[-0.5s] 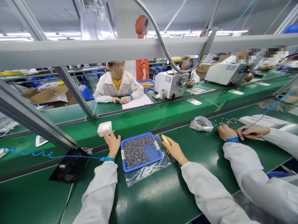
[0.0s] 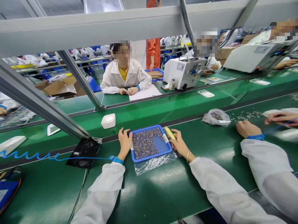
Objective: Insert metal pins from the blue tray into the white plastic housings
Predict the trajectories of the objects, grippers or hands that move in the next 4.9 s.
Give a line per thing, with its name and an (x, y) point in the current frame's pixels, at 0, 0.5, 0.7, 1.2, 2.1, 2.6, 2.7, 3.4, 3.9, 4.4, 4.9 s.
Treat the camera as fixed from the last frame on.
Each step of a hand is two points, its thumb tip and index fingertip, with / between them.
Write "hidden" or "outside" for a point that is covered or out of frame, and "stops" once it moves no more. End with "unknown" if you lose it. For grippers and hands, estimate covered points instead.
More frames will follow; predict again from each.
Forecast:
yellow-handled tool: (170, 134) (173, 122) (171, 118) (169, 117) (167, 118) (164, 123) (166, 120) (167, 119) (164, 123) (169, 120) (177, 133)
left hand: (130, 133)/(129, 131) (132, 135)/(131, 132) (132, 136)/(131, 132) (132, 135)/(131, 132) (132, 135)/(131, 132) (132, 135)/(131, 132) (132, 135)/(131, 132) (132, 135)/(131, 132) (132, 135)/(131, 132) (133, 136)/(130, 130) (136, 139)/(136, 135)
right hand: (170, 138)/(172, 130) (170, 124)/(172, 120) (167, 122)/(170, 117) (165, 120)/(164, 117) (164, 122)/(163, 117) (161, 124)/(161, 120) (162, 123)/(162, 118) (163, 122)/(163, 117) (163, 122)/(163, 119) (165, 124)/(165, 117) (175, 138)/(180, 127)

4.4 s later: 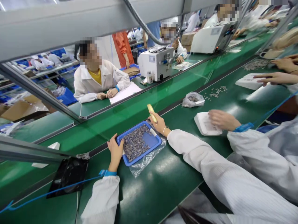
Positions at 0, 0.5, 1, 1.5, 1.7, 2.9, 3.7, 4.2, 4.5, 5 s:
white plastic housing: (208, 123) (208, 123) (208, 123) (208, 123) (208, 123) (208, 123) (208, 123) (208, 123) (201, 127) (177, 169)
yellow-handled tool: (152, 114) (161, 125) (163, 134) (151, 137) (147, 137) (155, 152) (165, 163) (172, 171) (195, 140) (178, 183)
left hand: (122, 139)/(118, 135) (125, 142)/(124, 138) (126, 141)/(125, 138) (126, 141)/(125, 138) (126, 141)/(125, 138) (142, 151)/(144, 144) (158, 169)/(158, 172) (165, 181)/(162, 178) (168, 182)/(162, 162) (174, 194)/(163, 160)
right hand: (149, 119)/(148, 113) (159, 130)/(162, 118) (159, 125)/(163, 137) (145, 140)/(150, 143) (144, 139)/(144, 138) (146, 151)/(145, 151) (157, 162)/(161, 170) (163, 175)/(165, 179) (186, 138)/(188, 138) (167, 182)/(167, 179)

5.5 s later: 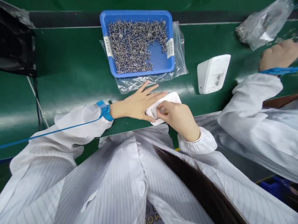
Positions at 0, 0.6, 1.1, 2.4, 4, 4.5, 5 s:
yellow-handled tool: (165, 111) hidden hidden (184, 114) hidden hidden hidden
left hand: (158, 122)/(168, 94) (157, 121)/(168, 93) (157, 120)/(168, 94) (156, 108)/(169, 94) (157, 113)/(167, 95) (174, 124)/(184, 98) unknown
right hand: (157, 110)/(160, 110) (154, 111)/(156, 111) (155, 110)/(157, 111) (167, 118)/(161, 113) unknown

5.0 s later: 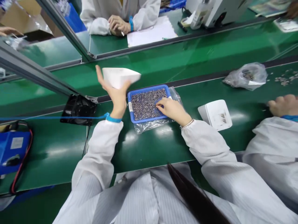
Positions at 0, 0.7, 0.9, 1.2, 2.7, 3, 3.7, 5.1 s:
white plastic housing: (120, 77) (20, 93) stops
white plastic housing: (216, 115) (216, 115) (216, 115) (216, 115) (167, 143) (168, 141) (170, 141) (166, 143)
left hand: (128, 82)/(96, 68) (165, 99)/(163, 105) (162, 104)/(160, 107) (164, 114)/(161, 111) (164, 151)/(171, 127) (163, 156)/(171, 128) (162, 156)/(171, 129) (165, 142)/(170, 127)
right hand: (157, 107)/(156, 106) (164, 101)/(161, 100) (163, 104)/(159, 104) (162, 113)/(162, 111) (165, 144)/(164, 143) (165, 141)/(167, 144) (160, 141)/(163, 143) (177, 142)/(167, 145)

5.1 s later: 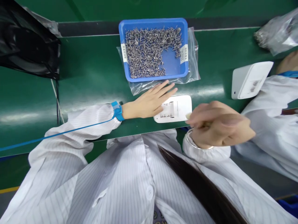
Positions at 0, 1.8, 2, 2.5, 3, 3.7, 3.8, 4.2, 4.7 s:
white plastic housing: (173, 109) (176, 110) (179, 111) hidden hidden hidden hidden hidden hidden
left hand: (167, 108)/(176, 91) (173, 114)/(180, 91) (180, 125)/(188, 96) outside (169, 44)/(186, 34) (168, 52)/(171, 54) (167, 52)/(171, 53) (167, 52)/(169, 55) (174, 50)/(177, 49)
right hand: (206, 106)/(177, 111) (185, 96)/(188, 107) (168, 59)/(170, 60) (162, 62)/(165, 60) (172, 49)/(171, 47) (172, 51)/(170, 53) (172, 51)/(170, 53) (179, 52)/(177, 52) (220, 77)/(215, 76)

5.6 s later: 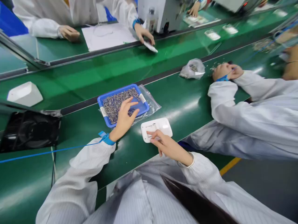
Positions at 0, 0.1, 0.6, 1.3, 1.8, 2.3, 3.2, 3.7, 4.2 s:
left hand: (138, 110)/(138, 104) (140, 116)/(140, 108) (151, 144)/(152, 124) (137, 131)/(145, 118) (141, 131)/(148, 120) (150, 142)/(152, 123) (151, 143)/(153, 124) (151, 143)/(153, 124) (150, 133)/(153, 122)
right hand: (152, 139)/(155, 140) (149, 141)/(152, 143) (148, 137)/(149, 137) (135, 144)/(133, 141) (143, 139)/(145, 136) (150, 133)/(152, 132) stops

